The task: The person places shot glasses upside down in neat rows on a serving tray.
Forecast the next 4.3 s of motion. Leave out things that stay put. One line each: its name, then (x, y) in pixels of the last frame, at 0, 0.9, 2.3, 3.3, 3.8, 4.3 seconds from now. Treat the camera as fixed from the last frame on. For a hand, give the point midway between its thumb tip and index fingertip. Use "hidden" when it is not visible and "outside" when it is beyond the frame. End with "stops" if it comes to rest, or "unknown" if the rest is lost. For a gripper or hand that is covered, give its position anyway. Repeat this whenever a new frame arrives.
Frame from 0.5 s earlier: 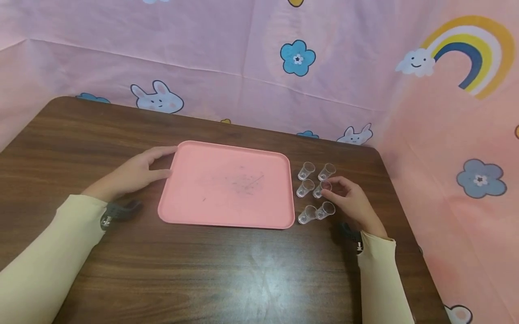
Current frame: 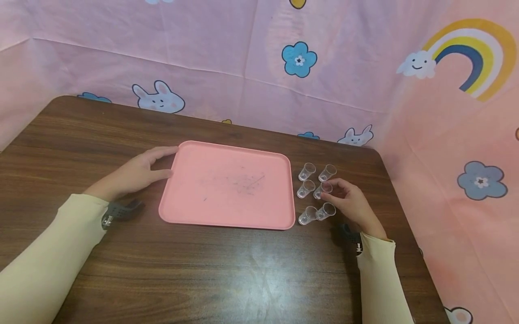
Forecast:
clear shot glass: (323, 191) (330, 180) (273, 178) (280, 179) stops
right hand: (313, 192) (321, 180) (263, 180) (270, 179) stops

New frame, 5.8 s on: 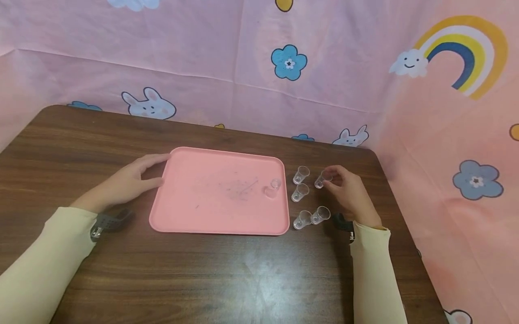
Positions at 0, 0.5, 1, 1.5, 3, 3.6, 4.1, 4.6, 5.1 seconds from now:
clear shot glass: (324, 179) (323, 179) (321, 180) (320, 180) (297, 178) (287, 184) (283, 195) stops
right hand: (316, 177) (315, 178) (314, 178) (313, 178) (289, 178) (277, 186) (272, 196) (266, 201) (267, 199)

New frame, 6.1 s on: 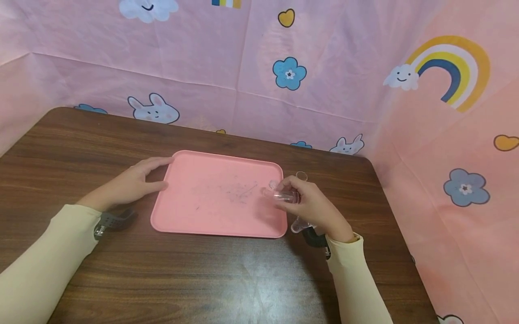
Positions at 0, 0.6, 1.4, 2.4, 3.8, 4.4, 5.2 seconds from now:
clear shot glass: (283, 195) (281, 196) (272, 208) stops
clear shot glass: (300, 177) (300, 177) (300, 177) (300, 177) (302, 183) (306, 184) (318, 168)
right hand: (268, 200) (272, 200) (266, 207) (305, 178) (294, 183) (299, 183) (312, 168)

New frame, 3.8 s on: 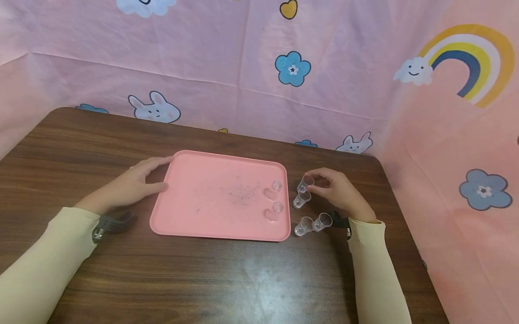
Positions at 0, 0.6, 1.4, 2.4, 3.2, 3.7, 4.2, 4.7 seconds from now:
clear shot glass: (306, 184) (310, 184) (322, 169) (327, 152) (324, 153) (293, 152) (285, 170) (280, 174)
right hand: (298, 184) (303, 184) (316, 168) (312, 152) (315, 152) (291, 148) (280, 166) (273, 172)

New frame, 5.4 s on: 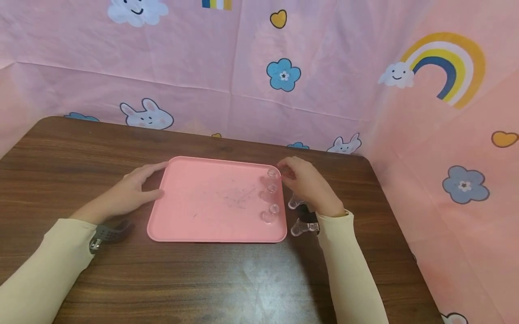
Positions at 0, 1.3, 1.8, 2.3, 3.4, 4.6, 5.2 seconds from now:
clear shot glass: (295, 202) (295, 202) (297, 201) (299, 199) (308, 194) (282, 180) (226, 184)
pink serving tray: (220, 199) (220, 199) (220, 199) (225, 198) (231, 197) stops
left hand: (160, 177) (156, 184) (155, 189) (160, 189) (165, 190) stops
right hand: (271, 174) (287, 193) (285, 199) (286, 199) (297, 195) (274, 178) (220, 182)

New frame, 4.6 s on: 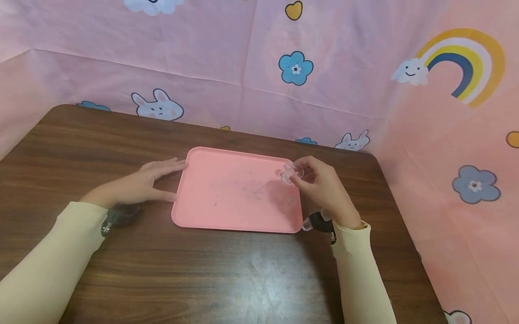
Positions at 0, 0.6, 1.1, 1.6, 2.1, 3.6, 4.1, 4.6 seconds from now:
clear shot glass: (292, 175) (236, 177) (220, 192) (228, 188) (229, 191) (217, 202) stops
right hand: (284, 173) (231, 175) (204, 193) (222, 190) (216, 191) (206, 199) (278, 185) (315, 212)

